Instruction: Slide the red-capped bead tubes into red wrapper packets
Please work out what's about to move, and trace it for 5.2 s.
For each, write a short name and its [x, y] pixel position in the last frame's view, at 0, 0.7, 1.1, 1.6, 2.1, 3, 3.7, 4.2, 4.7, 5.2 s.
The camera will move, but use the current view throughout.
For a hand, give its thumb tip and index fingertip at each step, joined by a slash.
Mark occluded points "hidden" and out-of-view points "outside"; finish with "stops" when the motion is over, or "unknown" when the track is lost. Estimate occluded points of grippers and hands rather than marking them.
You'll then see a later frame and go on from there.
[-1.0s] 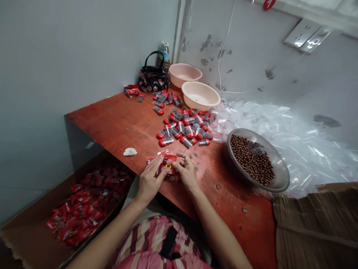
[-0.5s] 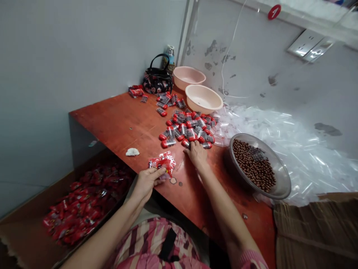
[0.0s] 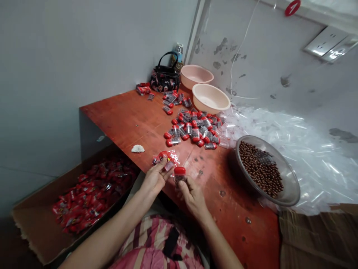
red wrapper packet: [166, 162] [174, 162] [176, 163] [173, 165] hidden hidden hidden hidden hidden hidden
red-capped bead tube: [180, 176] [179, 175] [180, 171] [175, 170] hidden hidden hidden hidden hidden hidden
red wrapper packet: hidden hidden hidden hidden [171, 163] [171, 166] [158, 162] [167, 159] [168, 158] [174, 157]
red-capped bead tube: [173, 141] [173, 141] [173, 141] [173, 141] [173, 141] [173, 141] [182, 159] [177, 174] stops
left hand: [165, 160]/[165, 160] [176, 168]/[177, 169] [179, 172]/[177, 178] [176, 174]/[178, 177] [171, 175]/[168, 164] unknown
right hand: [183, 182]/[179, 183] [180, 182]/[177, 179] [181, 177]/[178, 179] [181, 177]/[181, 177] [188, 172]/[186, 175] [179, 161]/[178, 154] [186, 159]/[182, 159] [180, 180]/[179, 175] stops

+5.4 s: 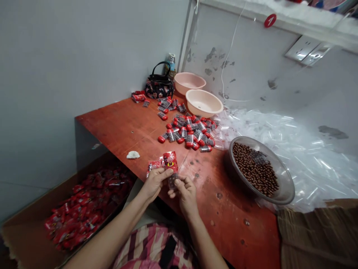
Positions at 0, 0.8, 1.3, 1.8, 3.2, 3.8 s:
red wrapper packet: [171, 162] [116, 167] hidden hidden hidden hidden
red-capped bead tube: [173, 176] [121, 169] hidden hidden hidden hidden
left hand: [174, 172]/[175, 176] [140, 178]/[146, 171] [169, 174]/[170, 167] [168, 172]/[169, 174] [169, 167]/[170, 167] [173, 171]/[173, 175]
right hand: [177, 180]/[177, 178] [175, 176]/[175, 175] [179, 174]/[178, 174] [172, 168]/[172, 162] [175, 184]/[172, 181] [176, 179]/[173, 180]

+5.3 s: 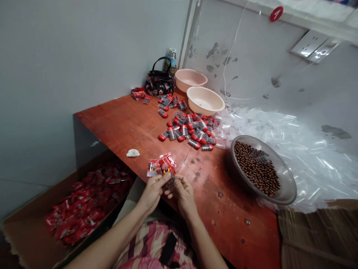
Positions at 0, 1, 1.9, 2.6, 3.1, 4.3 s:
red wrapper packet: hidden [166, 166] [169, 170] [158, 164] [155, 163] [168, 160]
red-capped bead tube: [194, 144] [194, 144] [195, 143] [192, 153] [174, 171] [173, 176]
left hand: [170, 175]/[172, 183] [168, 172]/[171, 165] [170, 171]/[168, 177] [157, 164]/[157, 164] [154, 163]/[153, 162] [171, 168]/[172, 170]
right hand: [176, 181]/[174, 180] [182, 176]/[181, 182] [192, 149]/[189, 146] [191, 156]/[197, 155] [176, 178]/[177, 176] [174, 181]/[174, 178]

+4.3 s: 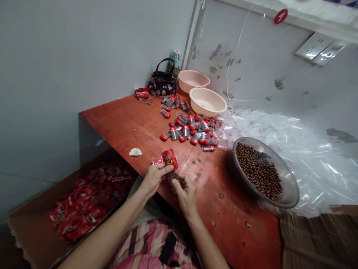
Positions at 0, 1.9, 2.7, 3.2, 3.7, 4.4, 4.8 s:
red wrapper packet: hidden [173, 171] [164, 165] [164, 163] [170, 164] [171, 161] [168, 162]
red-capped bead tube: [208, 149] [208, 149] [200, 151] [175, 176] [178, 179] [178, 177] [172, 176]
right hand: [175, 180]/[175, 178] [176, 167]/[178, 161] [199, 153]/[202, 148] [176, 184]/[177, 178] [176, 183]/[177, 180] [176, 180]/[177, 179] [177, 182]/[178, 177]

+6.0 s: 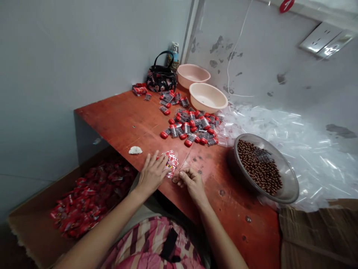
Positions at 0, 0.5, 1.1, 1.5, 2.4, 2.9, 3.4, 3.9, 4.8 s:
red wrapper packet: [170, 165] [175, 166] [166, 167] [163, 161] [175, 163] [175, 161] [174, 160] [171, 163] [172, 165]
red-capped bead tube: [190, 140] [190, 140] [190, 141] [177, 176] [178, 177] [178, 176] [176, 175] [173, 177] [173, 179]
left hand: [167, 170]/[169, 159] [172, 173]/[172, 160] [166, 166]/[167, 167] [162, 160]/[161, 160] [178, 172]/[178, 176] [179, 172]/[180, 179] [176, 171]/[177, 177] [174, 170]/[175, 174] [175, 173]/[177, 179]
right hand: [182, 173]/[181, 176] [178, 164]/[180, 158] [194, 141]/[189, 137] [180, 181]/[176, 181] [180, 181]/[177, 182] [180, 177]/[178, 181] [180, 176]/[178, 177] [177, 179]/[176, 180] [178, 181]/[176, 183]

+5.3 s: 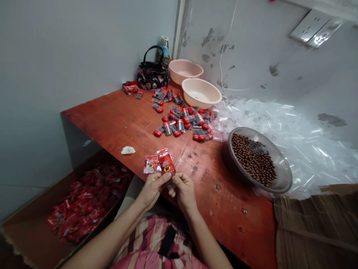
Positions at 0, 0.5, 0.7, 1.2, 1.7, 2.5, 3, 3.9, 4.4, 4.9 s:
red wrapper packet: [166, 164] [158, 171] [119, 168] hidden hidden hidden hidden hidden hidden hidden
red-capped bead tube: [169, 176] [162, 176] [124, 171] hidden hidden hidden hidden hidden hidden hidden
red wrapper packet: hidden hidden [163, 164] [163, 164] [170, 165] [163, 159] [168, 157] [173, 157] [173, 159] [173, 161]
red-capped bead tube: [199, 137] [199, 137] [199, 137] [199, 137] [199, 137] [199, 143] [176, 172] [181, 172] [179, 175] [177, 178]
left hand: [171, 174]/[173, 183] [166, 182]/[168, 187] [129, 180]/[138, 178] [164, 168]/[167, 161] [168, 170]/[168, 162] [161, 160]/[160, 160] [168, 159]/[169, 161] [176, 167]/[175, 169] unknown
right hand: [174, 177]/[173, 180] [165, 181]/[171, 181] [161, 184]/[165, 180] [176, 174]/[175, 179] [175, 163]/[177, 157] [200, 146]/[197, 144] [179, 179]/[174, 178] [181, 177]/[176, 176] unknown

